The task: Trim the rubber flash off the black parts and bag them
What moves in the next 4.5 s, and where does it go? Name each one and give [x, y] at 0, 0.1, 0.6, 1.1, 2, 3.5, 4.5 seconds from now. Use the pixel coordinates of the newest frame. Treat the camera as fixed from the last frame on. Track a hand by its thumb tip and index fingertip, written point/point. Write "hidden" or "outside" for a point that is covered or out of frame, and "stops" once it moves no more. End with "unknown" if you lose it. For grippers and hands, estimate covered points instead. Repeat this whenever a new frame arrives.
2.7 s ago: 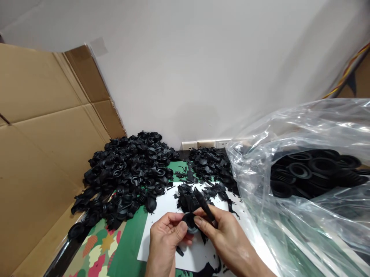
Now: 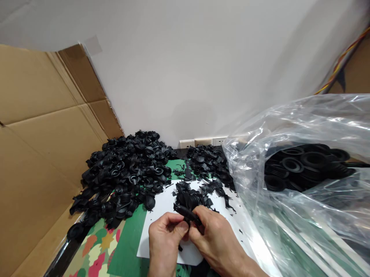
black-handled tweezers: [190, 215] [196, 212] [218, 194] [205, 203] [208, 207] [203, 208] [203, 204]
black ribbed rubber boot: [186, 226] [186, 220] [183, 218] [188, 218] [179, 222] [184, 221] [180, 227]
left hand: [189, 220]/[185, 222] [188, 217]/[185, 218] [183, 213]/[180, 216] [187, 219]/[181, 209] [185, 229]/[176, 211] [187, 225]/[180, 211] [181, 228]/[180, 221]
right hand: [195, 225]/[198, 231] [195, 220]/[199, 227] [206, 194]/[213, 210] [190, 207]/[190, 209] [197, 216]/[192, 213] [188, 211]/[195, 224] [190, 210]/[193, 216]

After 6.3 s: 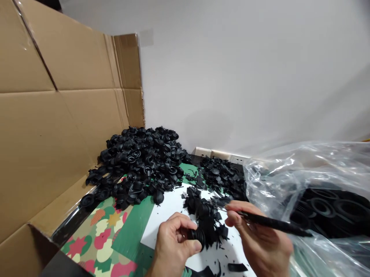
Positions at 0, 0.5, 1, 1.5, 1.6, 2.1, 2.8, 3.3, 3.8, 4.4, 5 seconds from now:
black-handled tweezers: [268, 222] [214, 217] [217, 226] [211, 226] [212, 226] [220, 229] [219, 223] [221, 225] [247, 236] [241, 243] [250, 234]
black ribbed rubber boot: [197, 236] [195, 233] [190, 226] [186, 224] [190, 226] [192, 228] [193, 226] [185, 226] [186, 228] [186, 229] [184, 234]
left hand: [198, 246]/[197, 231] [195, 241]/[200, 231] [194, 233]/[186, 215] [183, 231]/[188, 216] [185, 234]/[193, 220] [195, 236]/[194, 221] [196, 229]/[197, 219] [191, 223]/[189, 222] [190, 228]/[190, 225] [188, 228]/[192, 228] [190, 230]/[189, 230]
right hand: [231, 211]/[230, 208] [201, 215]/[200, 230] [196, 222]/[198, 235] [194, 220]/[192, 235] [195, 221]/[196, 238] [202, 222]/[203, 239] [202, 218]/[205, 238] [207, 217]/[201, 228] [219, 229]/[212, 226] [209, 235]/[203, 238] [224, 227]/[217, 225]

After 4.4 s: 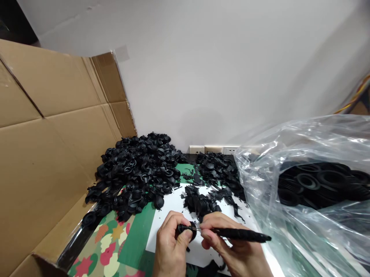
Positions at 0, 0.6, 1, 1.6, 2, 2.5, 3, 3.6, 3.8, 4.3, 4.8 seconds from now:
black-handled tweezers: [234, 233] [241, 224] [238, 228] [237, 223] [246, 225] [236, 232] [242, 243] [237, 222] [237, 222] [230, 226] [253, 232]
black ribbed rubber boot: [186, 231] [184, 236] [184, 234] [186, 232] [186, 231] [191, 237] [196, 243] [191, 241] [190, 237] [193, 234] [194, 234]
left hand: [188, 229]/[191, 229] [188, 231]/[189, 231] [188, 231]/[189, 229] [190, 233]/[190, 224] [188, 236]/[193, 226] [195, 237]/[197, 231] [202, 247]/[202, 240] [195, 251]/[198, 235] [193, 247]/[194, 231] [197, 244]/[192, 227] [196, 239]/[195, 233]
right hand: [204, 232]/[200, 236] [217, 221]/[212, 221] [215, 227]/[210, 225] [214, 219]/[210, 220] [222, 224]/[218, 222] [211, 231]/[207, 230] [217, 241]/[210, 243] [220, 221]/[215, 228] [219, 222]/[214, 230] [214, 226]/[211, 232] [227, 228]/[220, 221]

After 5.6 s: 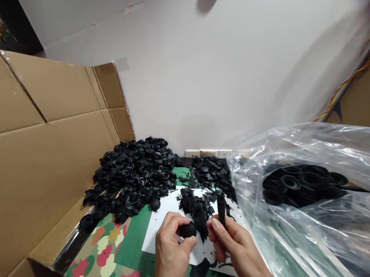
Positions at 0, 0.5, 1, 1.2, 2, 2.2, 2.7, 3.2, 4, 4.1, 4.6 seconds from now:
black-handled tweezers: [222, 219] [208, 223] [316, 171] [291, 181] [338, 194] [245, 201] [210, 204] [199, 199] [185, 194] [186, 192] [193, 192]
black ribbed rubber boot: [187, 229] [195, 229] [307, 190] [292, 194] hidden hidden hidden hidden hidden hidden hidden
black rubber boot with ragged flash: [201, 225] [201, 225] [201, 225] [201, 225] [201, 225] [201, 225] [201, 220] [194, 211] [186, 207] [186, 206] [184, 204]
left hand: [190, 237]/[192, 226] [193, 229]/[201, 220] [169, 197]/[169, 192] [175, 194]/[181, 196] [186, 196]/[189, 200] [184, 204]/[187, 208] [190, 205]/[189, 221] [196, 207]/[190, 217] [192, 200]/[187, 209] [192, 200]/[186, 209] [184, 196]/[181, 206]
right hand: [208, 216]/[210, 236] [199, 222]/[193, 221] [296, 174]/[299, 187] [288, 188]/[292, 195] [304, 190]/[294, 188] [230, 202]/[225, 207] [203, 210]/[200, 212] [197, 203]/[197, 211] [192, 199]/[191, 201] [192, 198]/[190, 198] [185, 194]/[188, 202]

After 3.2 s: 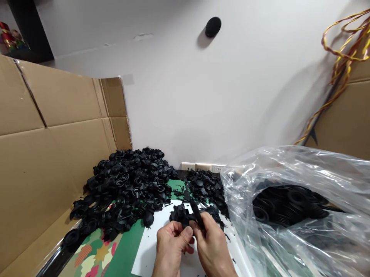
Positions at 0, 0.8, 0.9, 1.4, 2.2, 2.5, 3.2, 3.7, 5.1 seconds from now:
black-handled tweezers: [197, 215] [182, 209] [183, 207] [190, 207] [180, 198] [181, 200] [219, 204] [217, 218] [225, 197]
black rubber boot with ragged flash: [191, 228] [183, 223] [183, 222] [181, 219] [177, 216] [176, 217] [182, 219] [182, 219] [188, 233]
left hand: [194, 223]/[187, 233] [190, 215]/[184, 225] [190, 215]/[183, 225] [182, 211]/[178, 222] [184, 216]/[178, 222] [183, 216]/[177, 224] [184, 217]/[177, 228] [187, 220]/[180, 227] [190, 228]/[186, 239]
right hand: [194, 219]/[194, 227] [189, 215]/[188, 216] [189, 214]/[187, 214] [183, 209]/[185, 218] [183, 206]/[185, 209] [181, 207]/[184, 211] [208, 199]/[200, 210] [194, 217]/[196, 214] [213, 191]/[212, 196]

